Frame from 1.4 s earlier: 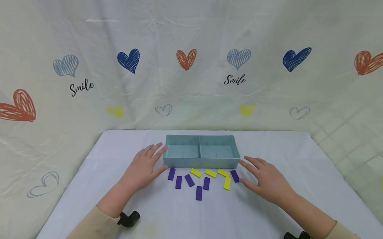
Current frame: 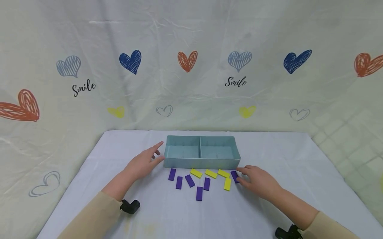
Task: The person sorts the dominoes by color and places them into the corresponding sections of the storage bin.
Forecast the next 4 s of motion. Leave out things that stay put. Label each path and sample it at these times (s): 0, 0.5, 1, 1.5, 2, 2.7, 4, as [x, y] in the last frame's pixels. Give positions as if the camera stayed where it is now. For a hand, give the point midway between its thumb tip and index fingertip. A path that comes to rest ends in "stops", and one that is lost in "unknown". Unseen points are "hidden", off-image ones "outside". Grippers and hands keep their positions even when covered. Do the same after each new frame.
purple domino: [235, 177] [235, 177] [236, 176] [236, 176] [238, 177] [243, 171] [207, 148]
right hand: [243, 178] [242, 179] [240, 180] [242, 180] [246, 181] [250, 175] [214, 150]

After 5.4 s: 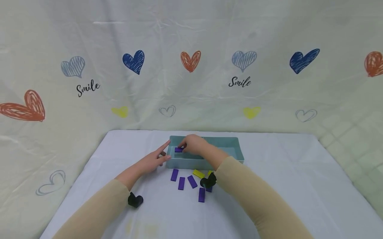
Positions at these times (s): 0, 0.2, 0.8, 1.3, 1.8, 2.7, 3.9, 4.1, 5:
right hand: [185, 151] [184, 151] [183, 152] [180, 151] [179, 151] [178, 150] [205, 161] [213, 167] [216, 182]

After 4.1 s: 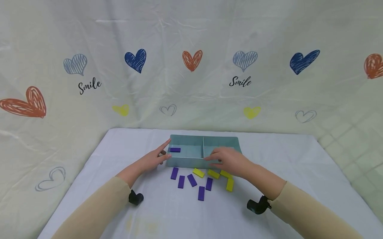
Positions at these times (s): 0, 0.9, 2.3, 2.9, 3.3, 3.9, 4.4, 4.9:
purple domino: [209, 184] [209, 184] [210, 185] [214, 187] [215, 182] [217, 169] [212, 157] [203, 148]
right hand: [213, 166] [216, 181] [217, 187] [220, 190] [221, 185] [223, 172] [218, 160] [209, 151]

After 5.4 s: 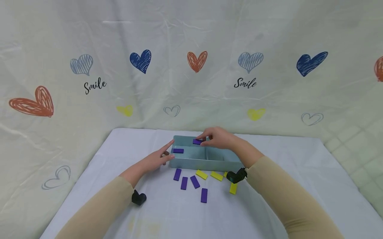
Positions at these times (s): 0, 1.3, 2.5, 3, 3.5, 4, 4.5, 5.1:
purple domino: [198, 141] [188, 151] stops
right hand: [203, 143] [193, 152] [193, 152] [192, 151] [192, 148] [197, 150] [202, 161] [206, 178]

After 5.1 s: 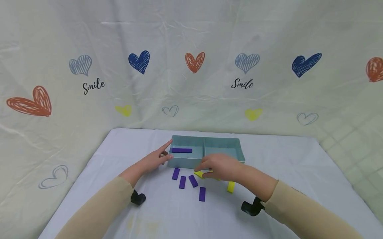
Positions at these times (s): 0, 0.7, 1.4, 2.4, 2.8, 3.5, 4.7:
purple domino: [202, 194] [202, 194] [202, 195] [205, 189] [205, 175] [201, 155] [183, 149]
right hand: [204, 177] [206, 193] [207, 198] [209, 191] [209, 178] [205, 157] [187, 150]

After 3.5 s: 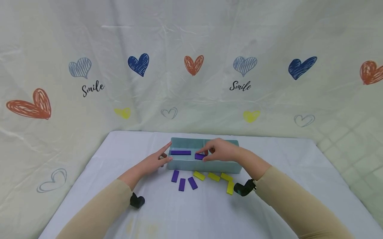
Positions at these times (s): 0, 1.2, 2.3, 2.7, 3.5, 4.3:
purple domino: [200, 157] [182, 151] [174, 151] stops
right hand: [204, 159] [186, 151] [180, 151] [180, 151] [180, 151] [186, 153]

